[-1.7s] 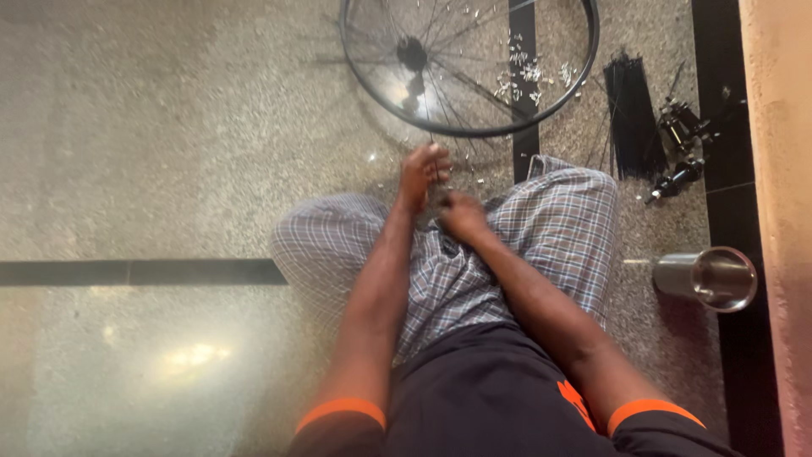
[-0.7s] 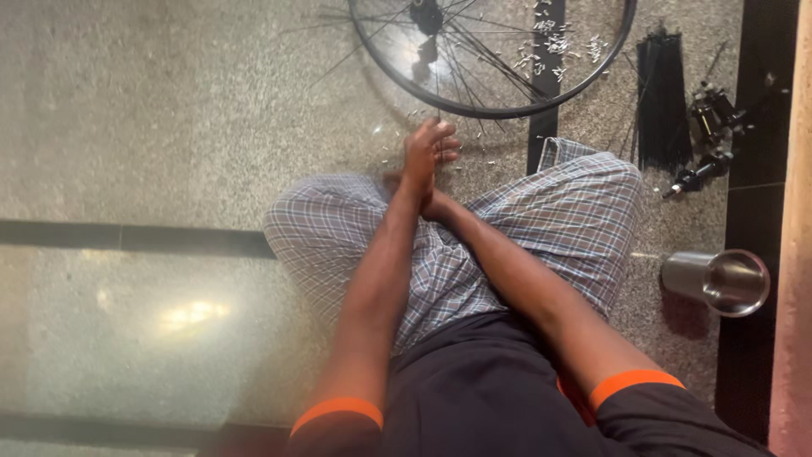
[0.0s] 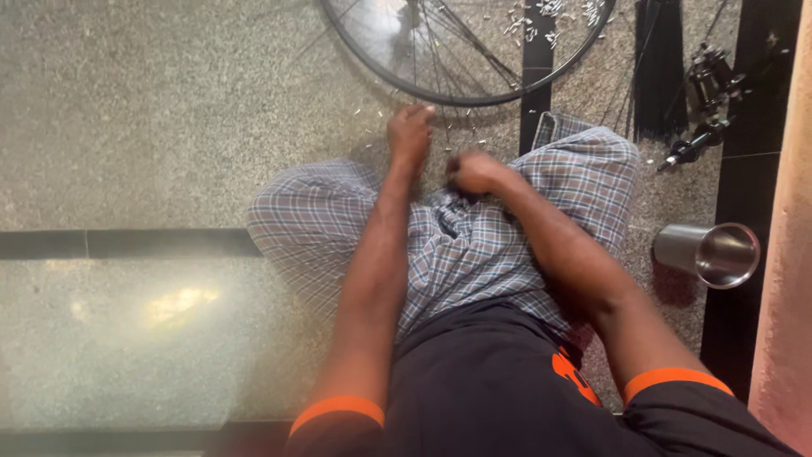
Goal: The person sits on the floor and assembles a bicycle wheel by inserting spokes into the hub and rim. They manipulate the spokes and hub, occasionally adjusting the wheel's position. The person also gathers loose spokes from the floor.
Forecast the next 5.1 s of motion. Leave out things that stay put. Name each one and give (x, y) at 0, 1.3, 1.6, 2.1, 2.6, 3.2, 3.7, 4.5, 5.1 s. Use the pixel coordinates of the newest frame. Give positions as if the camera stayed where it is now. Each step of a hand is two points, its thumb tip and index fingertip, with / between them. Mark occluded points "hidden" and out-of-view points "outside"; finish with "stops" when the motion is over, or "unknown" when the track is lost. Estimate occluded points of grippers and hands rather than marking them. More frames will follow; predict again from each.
left hand: (431, 109)/(429, 107) (354, 144)/(347, 140) (429, 150)/(428, 145) (431, 164)/(429, 163) (437, 176)/(433, 172) (441, 170)/(434, 159) (442, 169)/(430, 153) (467, 157)/(462, 147) (466, 158)/(459, 144)
right hand: (449, 181)/(448, 175) (436, 201)/(436, 201) (443, 199)/(445, 199) (459, 181)/(455, 180) (455, 191)/(447, 185) (461, 177)/(456, 171) (472, 179)/(484, 141) (462, 149)/(461, 141) (471, 176)/(484, 151)

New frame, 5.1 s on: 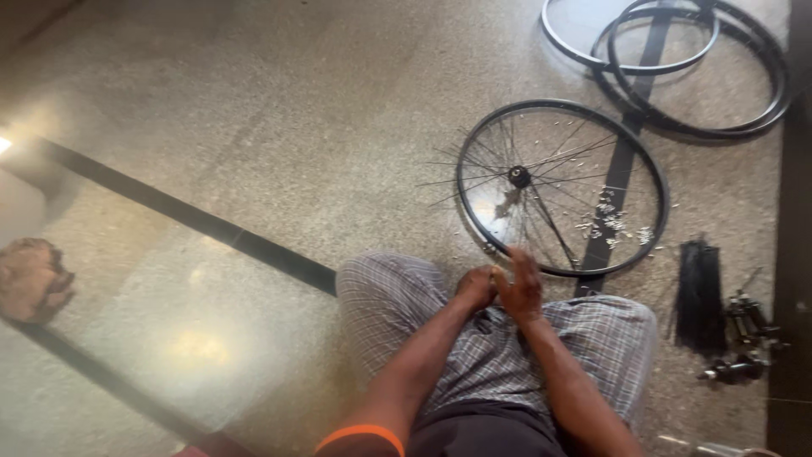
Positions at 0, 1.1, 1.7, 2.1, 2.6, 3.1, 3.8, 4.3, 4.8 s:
black wheel hub with spokes: (519, 176) (519, 176) (519, 176) (519, 176) (519, 176) (519, 176) (513, 174) (514, 166) (544, 135)
dark bicycle rim: (563, 188) (563, 188) (563, 188) (563, 188) (563, 188) (563, 188) (558, 181) (560, 181) (544, 196)
left hand: (501, 281)/(498, 273) (494, 275)/(493, 272) (493, 268)/(491, 266) (494, 263)/(491, 261) (498, 265)/(494, 264) (498, 269)/(495, 267) (497, 249)/(494, 238) (495, 247)/(491, 237) (504, 253)/(497, 250)
right hand: (496, 269)/(508, 251) (521, 251)/(536, 237) (532, 233)/(533, 233) (508, 232)/(512, 228) (494, 259)/(497, 257) (499, 264)/(499, 261) (528, 235)/(548, 221) (537, 234)/(542, 235) (553, 217)/(553, 214)

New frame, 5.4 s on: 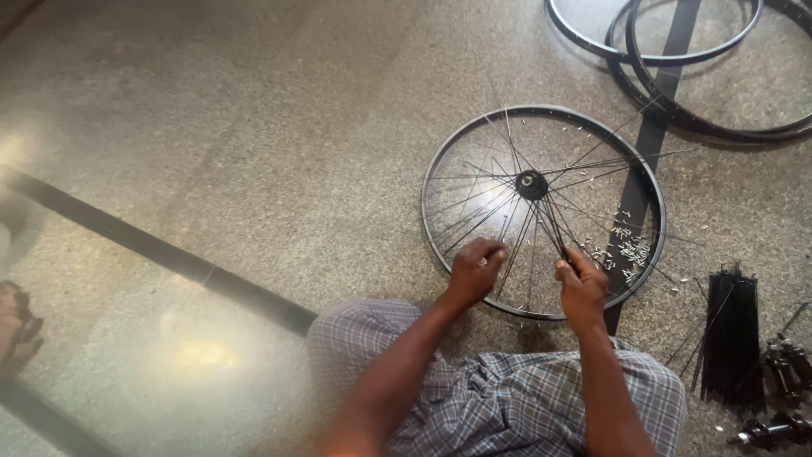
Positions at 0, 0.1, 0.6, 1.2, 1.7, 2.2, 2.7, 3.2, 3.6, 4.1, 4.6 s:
black wheel hub with spokes: (530, 185) (527, 186) (537, 226) (584, 272) (625, 348) (613, 362) (624, 365) (643, 399) (621, 377) (613, 342) (643, 370)
left hand: (503, 254)/(501, 250) (494, 242)/(490, 235) (551, 243)/(534, 230) (570, 253)/(561, 236) (579, 308)/(565, 279) (587, 323)/(572, 291) (582, 328)/(572, 302) (570, 341)/(580, 323) (563, 327)/(575, 317) (555, 300)/(545, 283) (589, 284)/(584, 285)
right hand: (560, 261)/(561, 248) (553, 263)/(553, 250) (522, 296)/(526, 280) (513, 336)/(509, 315) (554, 346)/(544, 338) (618, 322)/(595, 313) (649, 307)/(632, 304) (629, 308)/(655, 280) (600, 295)/(648, 267) (604, 288)/(602, 278) (614, 302)/(615, 291)

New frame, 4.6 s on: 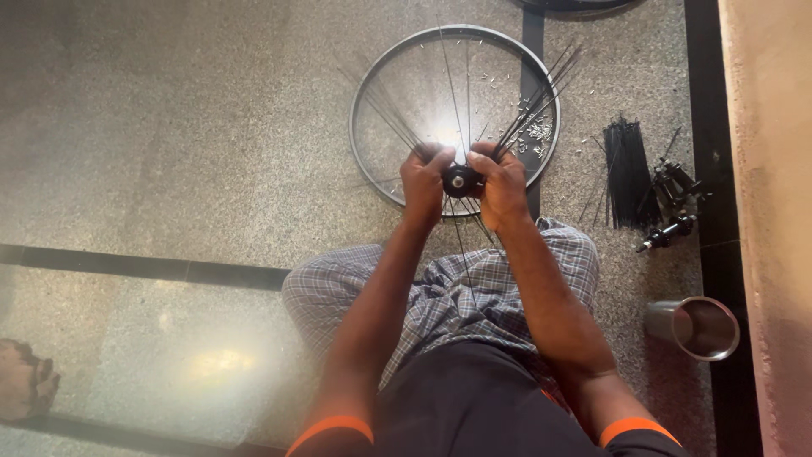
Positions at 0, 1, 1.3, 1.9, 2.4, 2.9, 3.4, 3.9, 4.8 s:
black wheel hub with spokes: (462, 182) (444, 174) (429, 156) (420, 146) (420, 157) (421, 138) (405, 140) (417, 131) (421, 140)
left hand: (448, 148)/(446, 152) (427, 127)/(433, 132) (399, 116)/(408, 115) (398, 129)/(396, 130) (396, 133)/(394, 139) (396, 122)/(397, 124) (414, 152)/(399, 118) (434, 140)/(424, 109) (424, 149)/(423, 123)
right hand: (473, 157)/(475, 149) (452, 147)/(446, 149) (454, 122)/(440, 134) (441, 118)/(430, 128) (446, 133)/(437, 143) (459, 119)/(438, 125) (443, 118)/(424, 126) (462, 129)/(450, 141) (470, 134)/(458, 147)

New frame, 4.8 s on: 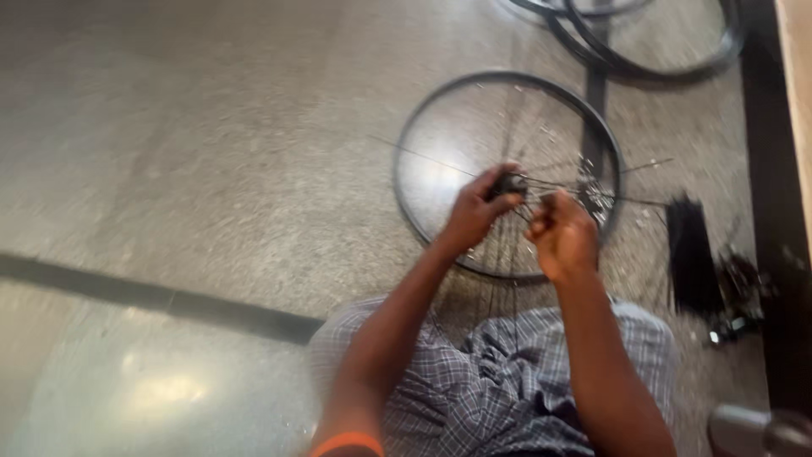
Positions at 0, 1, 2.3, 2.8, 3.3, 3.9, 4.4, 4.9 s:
black wheel hub with spokes: (510, 188) (509, 195) (504, 187) (498, 206) (516, 184) (512, 178) (510, 197) (512, 190)
left hand: (517, 201)/(517, 171) (499, 180)/(510, 172) (516, 183)/(506, 141) (507, 178)/(498, 159) (514, 187)/(480, 168) (530, 197)/(509, 167) (533, 212)/(518, 195) (532, 208)/(517, 180)
right hand: (567, 193)/(548, 203) (541, 183)/(536, 202) (513, 166)/(559, 124) (509, 182)/(548, 145) (627, 150)/(615, 133) (580, 128)/(601, 102) (508, 140)/(519, 118) (517, 178)/(512, 162)

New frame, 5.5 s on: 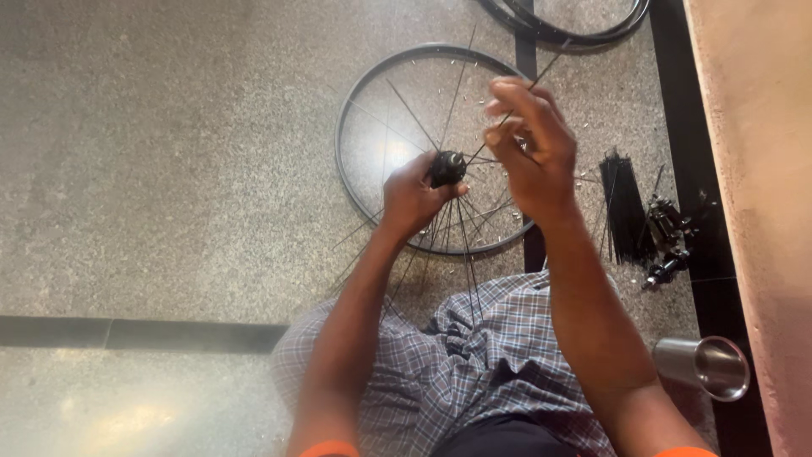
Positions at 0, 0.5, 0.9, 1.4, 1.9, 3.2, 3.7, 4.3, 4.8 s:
black wheel hub with spokes: (447, 169) (444, 163) (449, 170) (468, 193) (464, 149) (456, 174) (452, 175) (445, 172) (463, 178)
left hand: (470, 189)/(445, 159) (465, 187)/(447, 153) (465, 194)/(457, 160) (471, 219)/(475, 186) (451, 162)/(439, 143) (466, 195)/(458, 162) (465, 188)/(457, 160) (446, 172)/(443, 147) (455, 167)/(452, 157)
right hand: (486, 124)/(492, 91) (479, 162)/(467, 157) (501, 155)/(489, 151) (460, 170)/(447, 150) (498, 104)/(484, 113) (483, 68)/(469, 74) (440, 135)/(437, 115) (474, 180)/(476, 160) (483, 155)/(516, 116)

